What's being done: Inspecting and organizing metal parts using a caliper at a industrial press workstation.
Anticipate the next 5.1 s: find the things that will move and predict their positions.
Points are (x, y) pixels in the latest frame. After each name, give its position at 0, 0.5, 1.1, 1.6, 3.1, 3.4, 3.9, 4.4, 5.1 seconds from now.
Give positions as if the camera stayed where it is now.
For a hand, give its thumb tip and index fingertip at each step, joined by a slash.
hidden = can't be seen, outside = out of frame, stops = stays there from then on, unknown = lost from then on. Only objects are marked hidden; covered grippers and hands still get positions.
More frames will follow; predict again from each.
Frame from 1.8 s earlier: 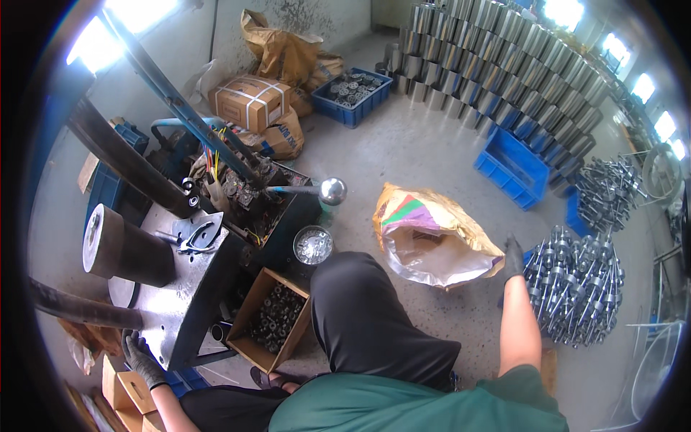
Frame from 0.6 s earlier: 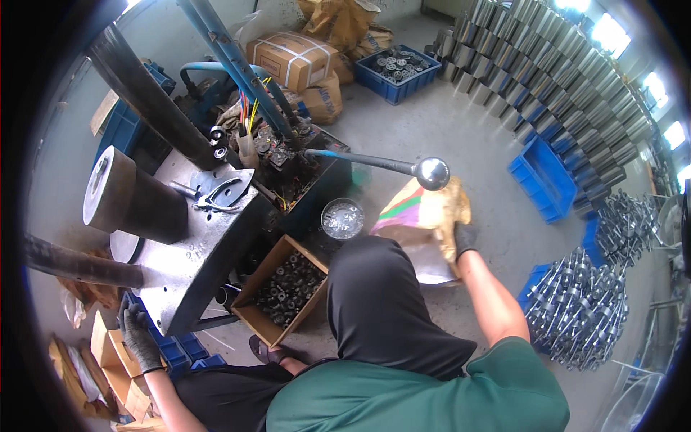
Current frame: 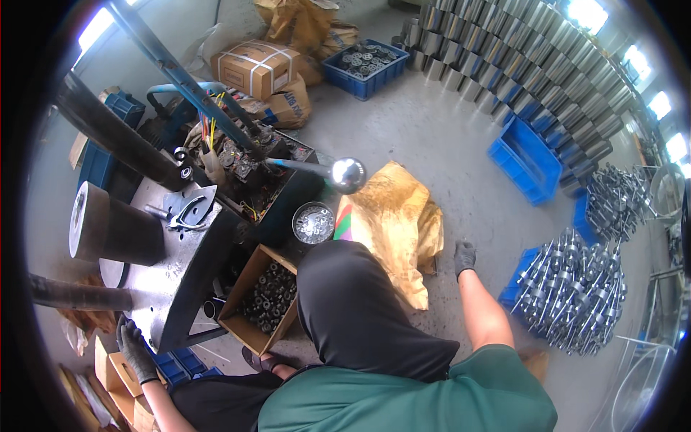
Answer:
steel rod: hidden hidden (439, 262) (458, 230) (187, 252) (208, 215) (198, 264) (144, 278) (149, 292)
left hand: (122, 325)/(122, 316) (131, 318)/(128, 310) (138, 317)/(135, 308) (143, 307)/(138, 293) (202, 284)/(195, 278) (245, 307)/(246, 299) (231, 289)/(226, 275) (176, 286)/(174, 280) (162, 291)/(158, 289)
right hand: (456, 241)/(455, 240) (442, 240)/(437, 241) (435, 263)/(435, 268) (455, 221)/(449, 227) (199, 220)/(201, 222) (209, 191)/(212, 194) (194, 253)/(202, 250) (195, 256)/(198, 255) (298, 238)/(291, 222)

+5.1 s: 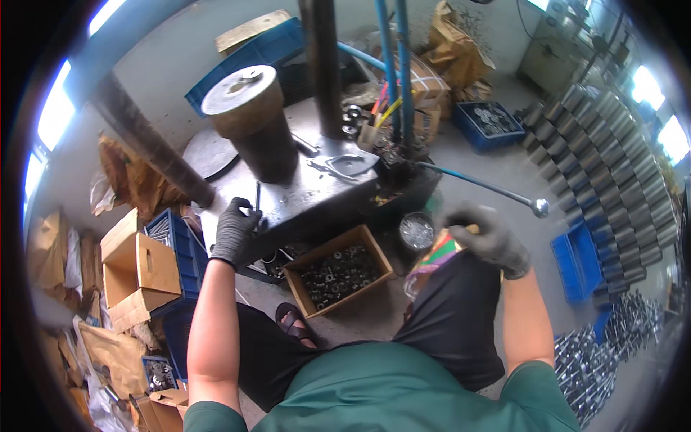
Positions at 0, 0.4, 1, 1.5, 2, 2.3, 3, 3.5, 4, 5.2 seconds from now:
small cardboard box of brownish bits: (521, 422) (521, 422) (521, 422) outside (488, 419) (479, 422) (509, 415) stops
left hand: (259, 210)/(251, 206) (243, 205)/(239, 203) (209, 197)/(210, 193) (209, 190)/(213, 187) (205, 188)/(209, 184) (203, 187)/(208, 183) (201, 199)/(203, 201) (188, 225)/(192, 226) (171, 244)/(173, 243) (306, 271)/(303, 265)
right hand: (456, 230)/(452, 217) (528, 289)/(524, 289) (465, 393)/(466, 392) (485, 429)/(484, 430) (478, 422)/(475, 421) outside (475, 383)/(474, 383) (503, 306)/(500, 308) (484, 299)/(482, 301) (525, 307)/(526, 300)

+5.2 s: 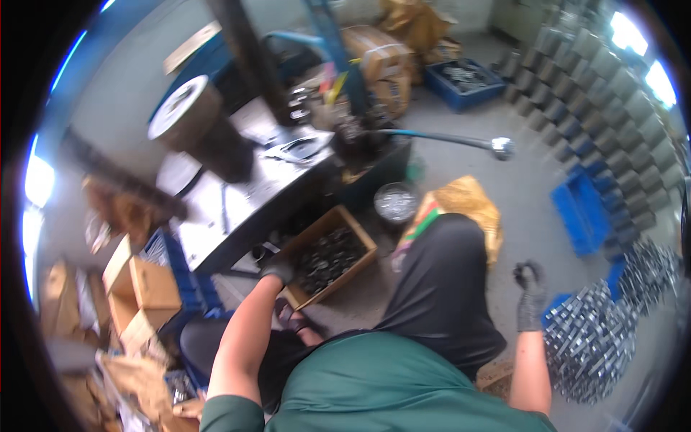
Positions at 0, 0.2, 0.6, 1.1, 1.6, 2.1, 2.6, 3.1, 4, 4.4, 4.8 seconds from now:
tan woven sack: (462, 212) (462, 212) (462, 212) (462, 212) (456, 222) (461, 226) (462, 225) (458, 226) (458, 218) stops
black-handled scissors: hidden (266, 252) (338, 255) (516, 277) (490, 258) (490, 296) (480, 277) (481, 291) (491, 266) (493, 257) (493, 257)
left hand: (294, 262)/(292, 256) (279, 269)/(275, 267) (318, 299)/(316, 293) (503, 225)/(496, 237) (475, 261)/(479, 253) (482, 228)/(486, 227) (482, 218)/(489, 216) (480, 219)/(483, 220) (474, 241)/(469, 234) (473, 262)/(466, 260) (467, 281)/(466, 277)
right hand: (525, 269)/(526, 261) (511, 254)/(509, 241) (379, 279)/(352, 257) (515, 269)/(511, 266) (474, 263)/(472, 256) (493, 289)/(484, 288) (479, 275)/(473, 276) (479, 287)/(472, 293) (492, 254)/(482, 263) (499, 238)/(489, 252) (501, 239)/(490, 249)

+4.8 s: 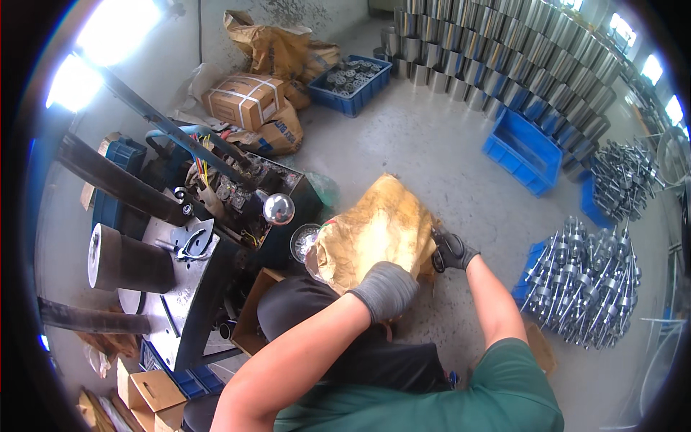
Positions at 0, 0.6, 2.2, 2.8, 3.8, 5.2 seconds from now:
black-handled scissors: (437, 249) (426, 227) (421, 209) (393, 192) (444, 229) (386, 276)
left hand: (396, 302)/(396, 297) (397, 301)/(393, 291) (415, 309)/(418, 302) (421, 313)/(424, 308) (380, 235)/(381, 232) (335, 198)/(332, 189)
right hand: (437, 229)/(431, 243) (418, 208)/(416, 223) (405, 200)/(408, 214) (381, 192)/(394, 198) (449, 233)/(440, 233) (388, 279)/(390, 272)

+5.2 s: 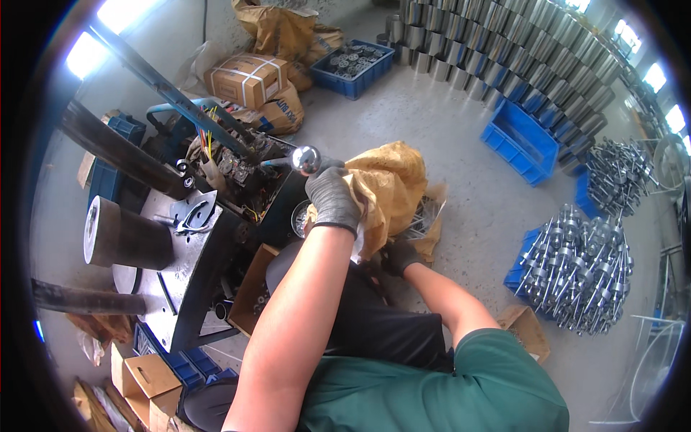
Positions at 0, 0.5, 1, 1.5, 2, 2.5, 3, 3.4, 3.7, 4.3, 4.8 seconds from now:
tan woven sack: (383, 200) (392, 201) (383, 215) (384, 198) (385, 200) (384, 198) (360, 214) (360, 214) (360, 214) (360, 214) (385, 206)
black-handled scissors: (384, 255) (417, 236) (412, 200) (410, 215) (407, 233) (418, 210) (362, 213) (296, 217) (277, 267) hidden hidden
left hand: (341, 171)/(339, 162) (365, 186)/(366, 180) (396, 281)/(398, 273) (395, 234)/(386, 228) (399, 201)/(395, 197) (394, 198)/(390, 194) (388, 205)/(390, 183) (207, 306)/(203, 293) (190, 297)/(186, 288) (208, 320)/(206, 311) (219, 317)/(219, 311)
right hand: (387, 258)/(389, 250) (420, 222)/(418, 218) (405, 191)/(404, 192) (371, 216)/(376, 213) (398, 225)/(397, 220) (410, 205)/(414, 210) (399, 217)/(395, 213) (316, 215)/(302, 210) (289, 259)/(284, 256) (419, 169)/(420, 173) (403, 181)/(401, 180)

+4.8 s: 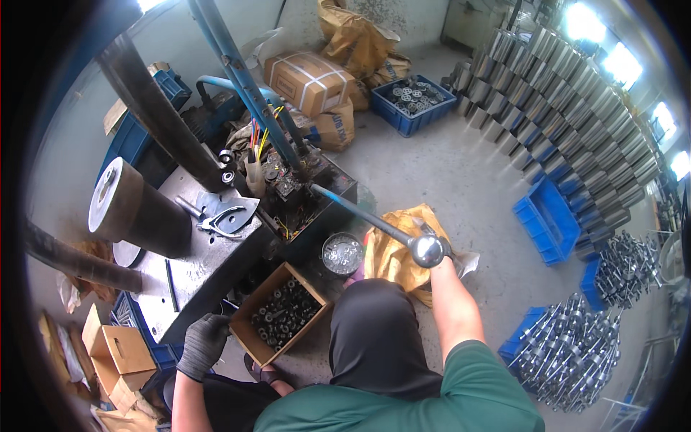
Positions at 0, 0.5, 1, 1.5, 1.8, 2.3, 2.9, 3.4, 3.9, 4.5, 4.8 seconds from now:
tan woven sack: (410, 254) (408, 251) (396, 251) (406, 248) (412, 249) (405, 253) stops
right hand: (433, 233)/(430, 231) (424, 224)/(428, 227) (378, 185)/(382, 189) (418, 231)/(424, 231) (384, 243)/(387, 244) (428, 259)/(429, 256) (436, 283)/(437, 278) (434, 283)/(448, 257) (436, 265)/(446, 257) (436, 271)/(457, 255) (428, 278)/(444, 254)

